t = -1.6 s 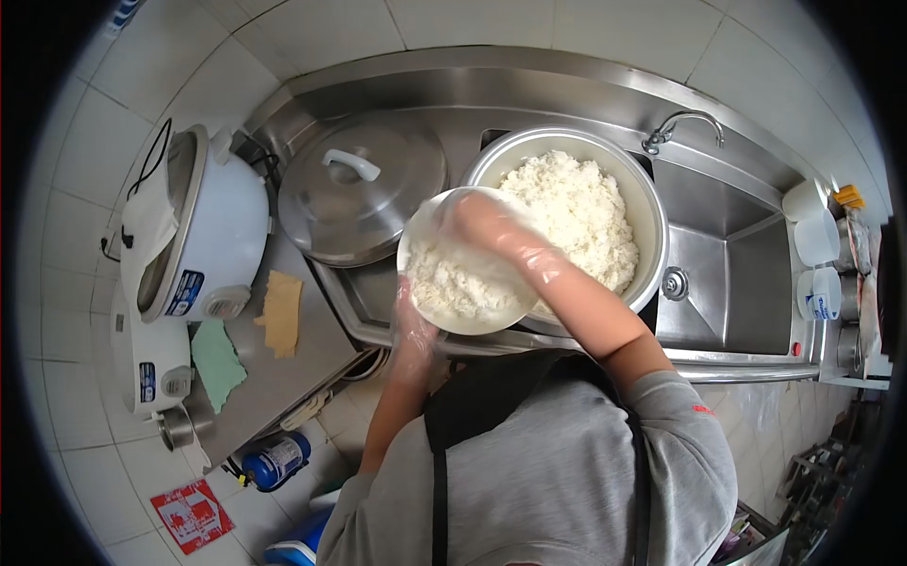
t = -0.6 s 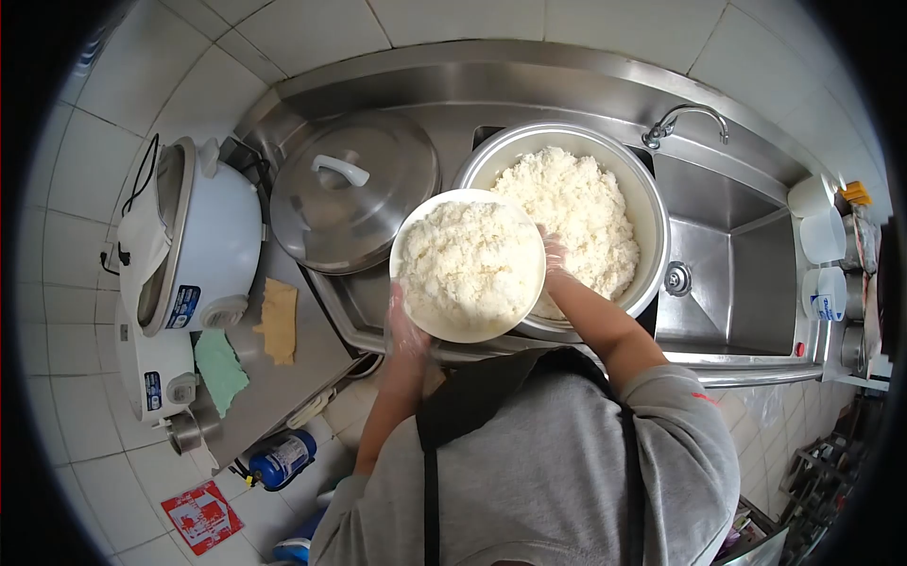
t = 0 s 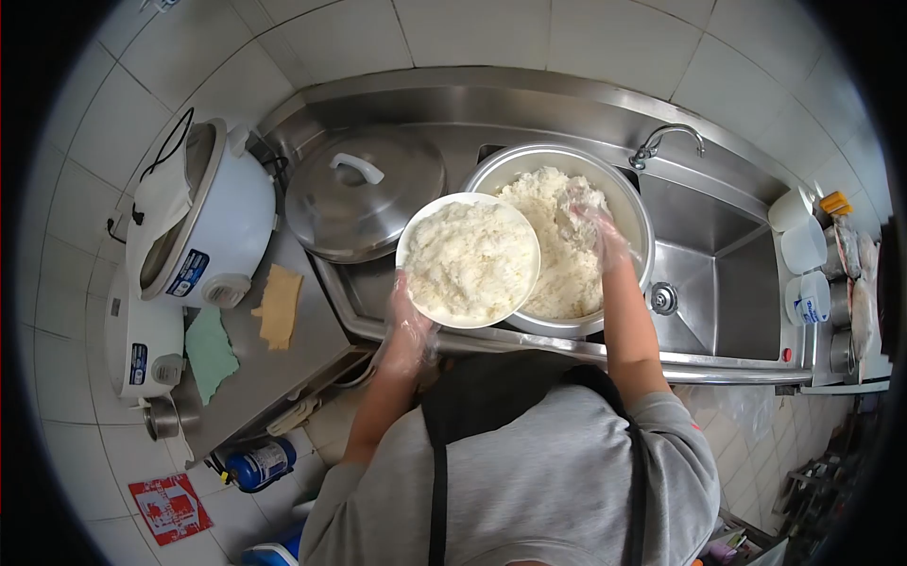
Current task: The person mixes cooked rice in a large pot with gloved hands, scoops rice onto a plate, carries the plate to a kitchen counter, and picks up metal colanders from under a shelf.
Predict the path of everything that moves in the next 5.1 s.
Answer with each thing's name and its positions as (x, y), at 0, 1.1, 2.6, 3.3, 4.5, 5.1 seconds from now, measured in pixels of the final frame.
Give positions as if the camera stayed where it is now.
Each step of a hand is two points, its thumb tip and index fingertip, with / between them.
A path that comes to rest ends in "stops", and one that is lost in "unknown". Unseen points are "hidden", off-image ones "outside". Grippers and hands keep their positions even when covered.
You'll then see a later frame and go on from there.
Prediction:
white plate of cooked rice: (469, 260) (460, 261) (760, 412) (810, 489) hidden hidden
left hand: (403, 269)/(424, 259) (404, 267)/(427, 258) (753, 376)/(755, 375) (832, 450)/(821, 461) (842, 438)/(837, 445) (841, 423)/(839, 425)
right hand: (579, 209)/(573, 197) (473, 263)/(479, 256) (727, 511)/(721, 505) (789, 523)/(788, 509) unknown

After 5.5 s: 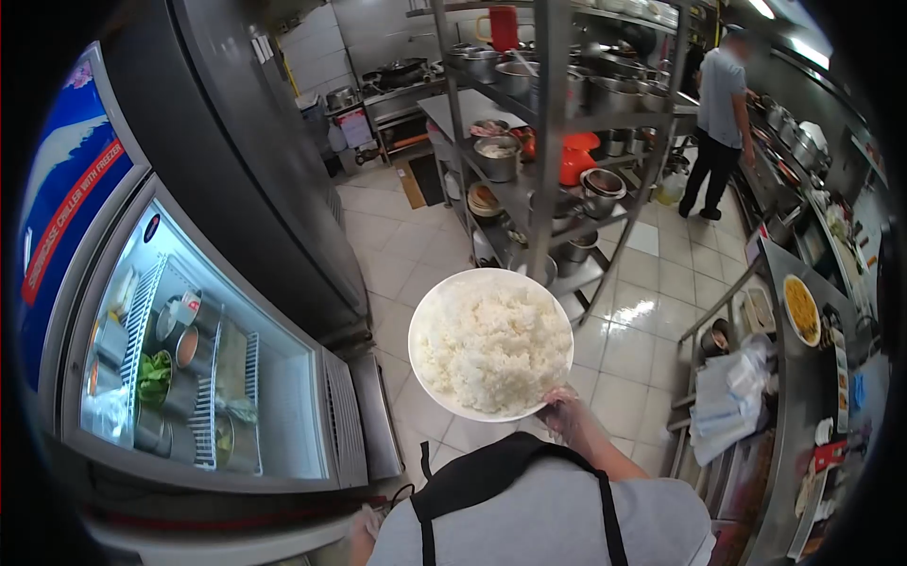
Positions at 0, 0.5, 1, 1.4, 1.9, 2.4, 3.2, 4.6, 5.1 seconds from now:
white plate of cooked rice: (490, 344) (431, 201) (394, 136) (396, 108) (416, 99) (426, 102) (432, 94) (437, 89) (435, 83)
left hand: (362, 500)/(371, 509) (341, 339)/(346, 349) (331, 274)/(338, 278) (342, 193)/(345, 201) (335, 187)/(337, 192) (345, 163)/(345, 169) (353, 152)/(351, 157) (414, 103)/(420, 111) (432, 94)/(439, 104)
right hand: (551, 394)/(548, 396) (472, 236)/(466, 231) (416, 162)/(413, 163) (406, 127)/(408, 130) (420, 114)/(422, 117) (424, 117)/(427, 120) (426, 108)/(427, 110) (397, 260)/(396, 268) (388, 300)/(386, 307)

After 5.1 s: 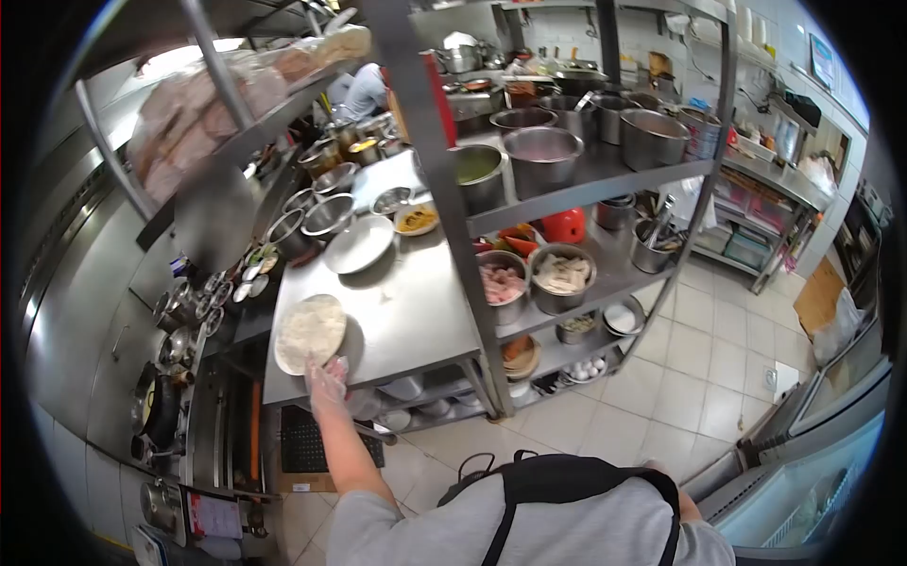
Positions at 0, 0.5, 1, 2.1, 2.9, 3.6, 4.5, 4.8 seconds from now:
white plate of cooked rice: (310, 334) (424, 291) hidden hidden hidden hidden hidden hidden
left hand: (316, 357)/(332, 358) (650, 331)/(638, 353) (784, 301)/(779, 311) (812, 257)/(806, 260) (826, 237)/(822, 239) (853, 241)/(851, 242) (848, 228)/(847, 231) (845, 237)/(844, 238)
right hand: (648, 469)/(649, 473) (716, 340)/(712, 343) (727, 471)/(722, 478) (808, 360)/(807, 364) (849, 258)/(848, 263) (869, 247)/(869, 252) (859, 245)/(859, 249) (856, 253)/(856, 255)

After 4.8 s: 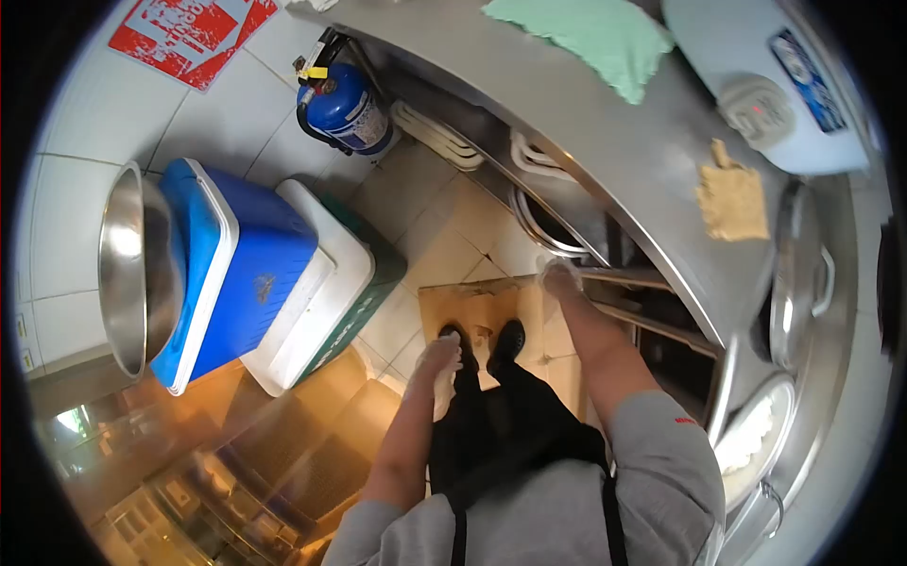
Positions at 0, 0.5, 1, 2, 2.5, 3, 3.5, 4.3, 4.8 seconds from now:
metal colander with handles: (550, 222) (538, 222) (533, 223) (557, 324) (563, 327) (565, 336) (528, 273) (533, 222) hidden
large round metal colander: hidden hidden hidden (532, 224) (536, 226) (533, 216) (352, 224) (410, 286) (679, 436)
left hand: (457, 343)/(454, 343) (470, 314)/(472, 315) (497, 232)/(495, 236) (504, 230)/(496, 233) (500, 222)/(493, 216) (495, 216)/(487, 219) (309, 278)/(300, 279) (332, 345)/(332, 345) (487, 473)/(481, 447)
right hand: (549, 270)/(551, 270) (530, 246)/(533, 246) (532, 271)/(532, 269) (617, 354)/(613, 343) (586, 368)/(585, 367) (579, 379)/(581, 373) (540, 313)/(538, 310) (528, 288)/(542, 275) (683, 522)/(669, 499)

